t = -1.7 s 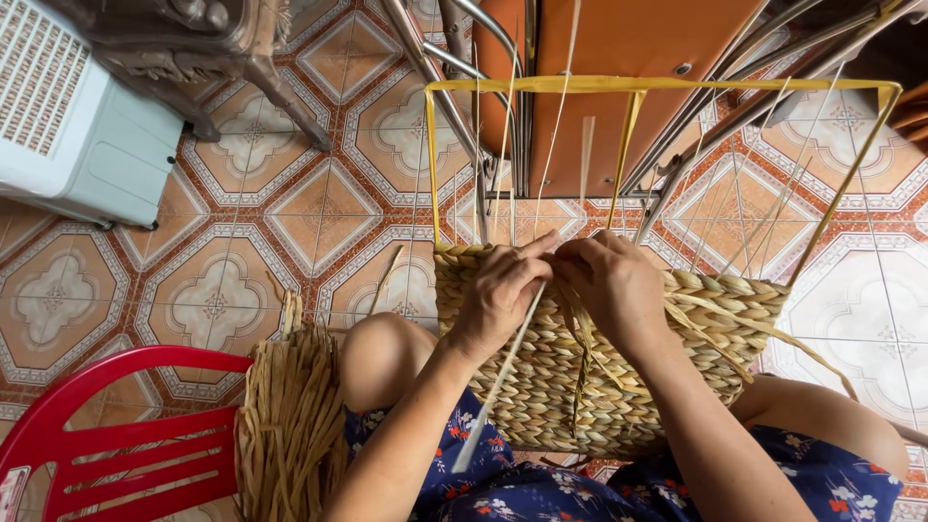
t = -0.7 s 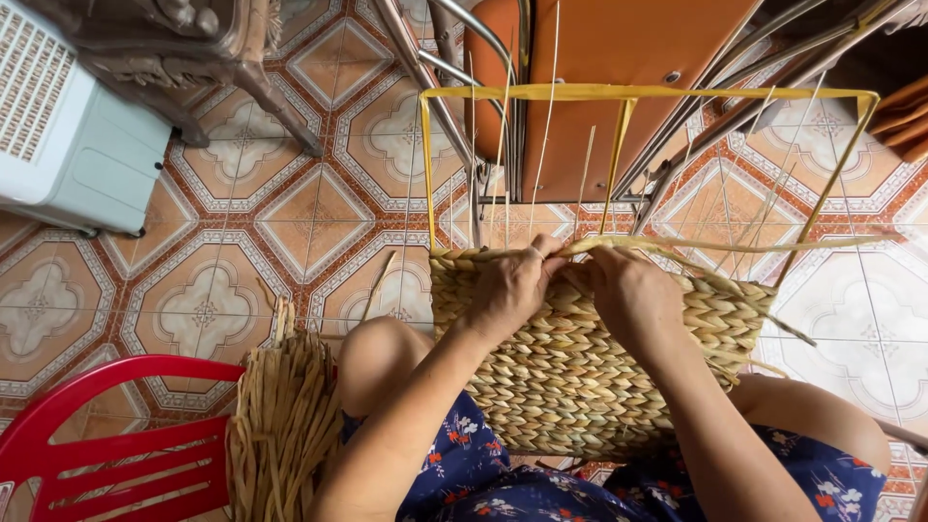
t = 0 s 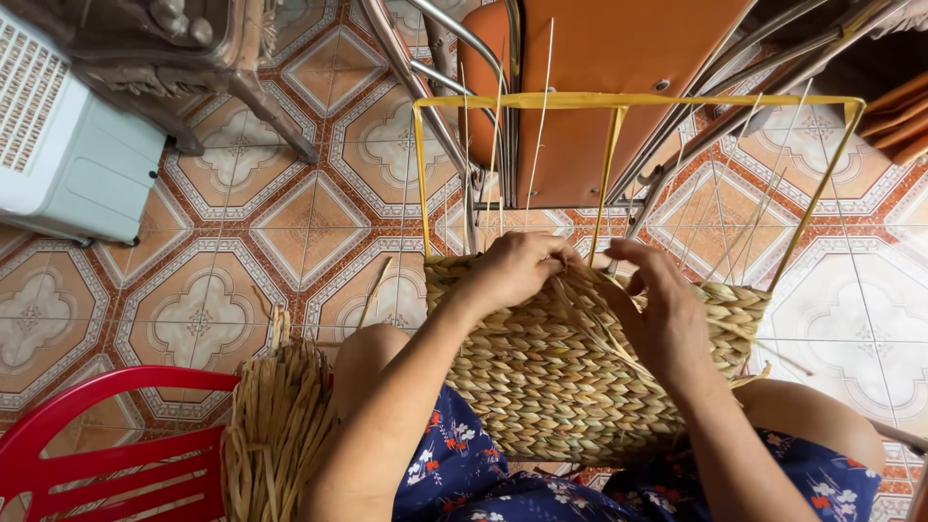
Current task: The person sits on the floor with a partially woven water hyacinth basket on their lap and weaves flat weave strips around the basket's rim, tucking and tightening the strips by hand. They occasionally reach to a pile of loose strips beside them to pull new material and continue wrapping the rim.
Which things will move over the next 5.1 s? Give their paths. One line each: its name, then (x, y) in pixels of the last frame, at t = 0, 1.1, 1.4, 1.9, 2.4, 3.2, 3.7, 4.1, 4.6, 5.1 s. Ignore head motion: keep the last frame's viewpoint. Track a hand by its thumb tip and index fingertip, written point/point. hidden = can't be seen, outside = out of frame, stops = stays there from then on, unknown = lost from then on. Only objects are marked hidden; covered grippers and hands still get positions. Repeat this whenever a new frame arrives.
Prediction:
partly woven basket with yellow frame: (592, 331) (588, 330) (583, 334) (585, 329) (578, 334) (585, 317) (580, 328) (583, 328) (575, 329) (573, 333)
flat water hyacinth weaving strip: (609, 297) (634, 253) (680, 236) (656, 205) (659, 227) (628, 238) (697, 294) (673, 287) (719, 244) (687, 263)
left hand: (563, 263)/(569, 258) (585, 269)/(583, 272) (578, 270)/(570, 267) (573, 243)/(565, 240) (560, 263)/(570, 262) (554, 230)/(565, 230) (470, 255)/(481, 245) (570, 272)/(585, 260) (590, 252)/(585, 260) (595, 256)/(595, 241)
right hand: (602, 283)/(606, 253) (621, 263)/(620, 246) (602, 257)/(621, 244) (612, 252)/(602, 236) (607, 223)/(600, 209) (660, 284)/(642, 284) (832, 322)/(819, 327) (627, 336)/(650, 300) (695, 274)/(702, 240) (652, 257)/(640, 259)

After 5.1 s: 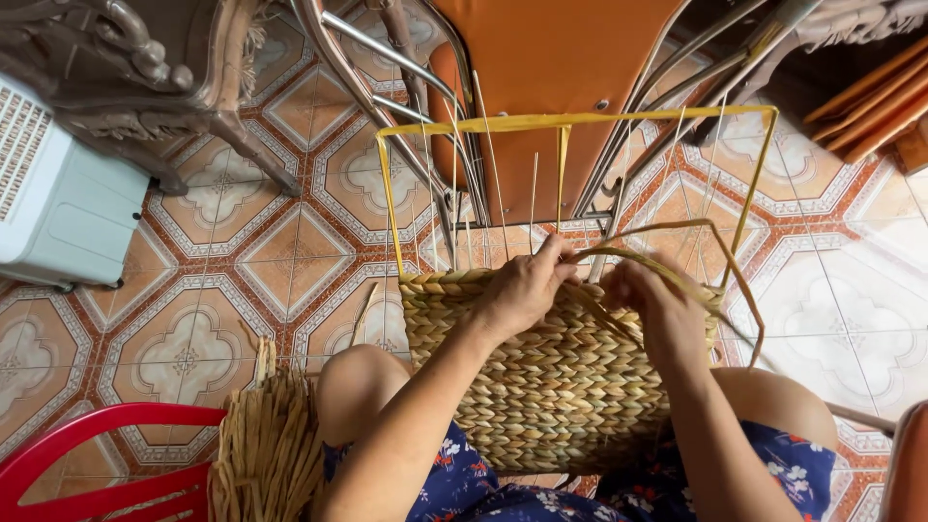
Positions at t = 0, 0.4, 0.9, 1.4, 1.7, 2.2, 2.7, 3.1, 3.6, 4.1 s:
flat water hyacinth weaving strip: (660, 268) (633, 286) (657, 293) (642, 259) (674, 246) (657, 283) (666, 302) (651, 289) (675, 276) (652, 278)
left hand: (575, 266)/(573, 251) (589, 278)/(600, 266) (584, 255)/(581, 254) (589, 269)/(583, 268) (588, 275)/(591, 271) (591, 266)/(601, 258) (581, 272)/(579, 263) (606, 259)/(604, 252) (610, 276)/(607, 268) (620, 263)/(623, 262)
right hand: (627, 264)/(616, 267) (624, 296)/(642, 271) (605, 327)/(626, 287) (618, 274)/(621, 270) (638, 247)/(639, 245) (643, 292)/(652, 263) (648, 310)/(659, 295) (656, 320)/(646, 291) (631, 277)/(631, 255) (666, 288)/(655, 266)

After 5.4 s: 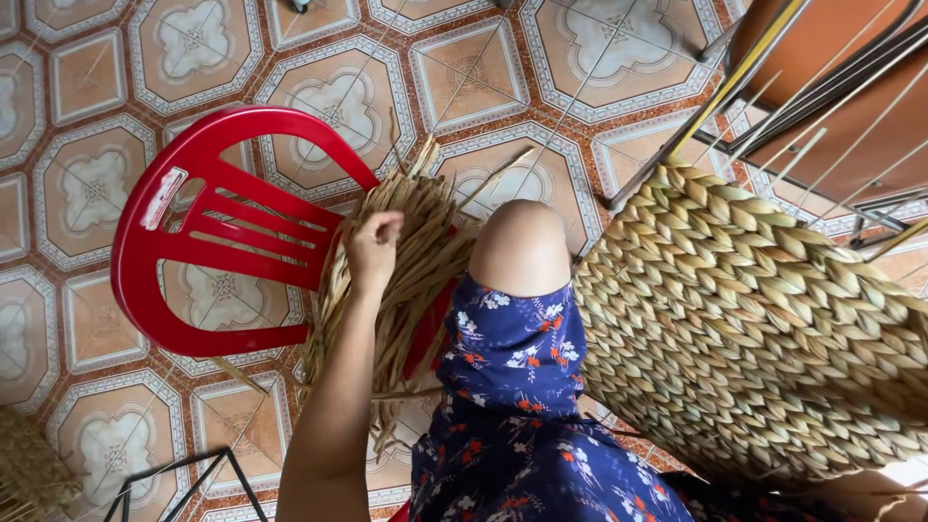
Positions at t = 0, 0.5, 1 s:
left hand: (394, 216)/(400, 209) (393, 253)/(401, 237) (455, 177)/(458, 164)

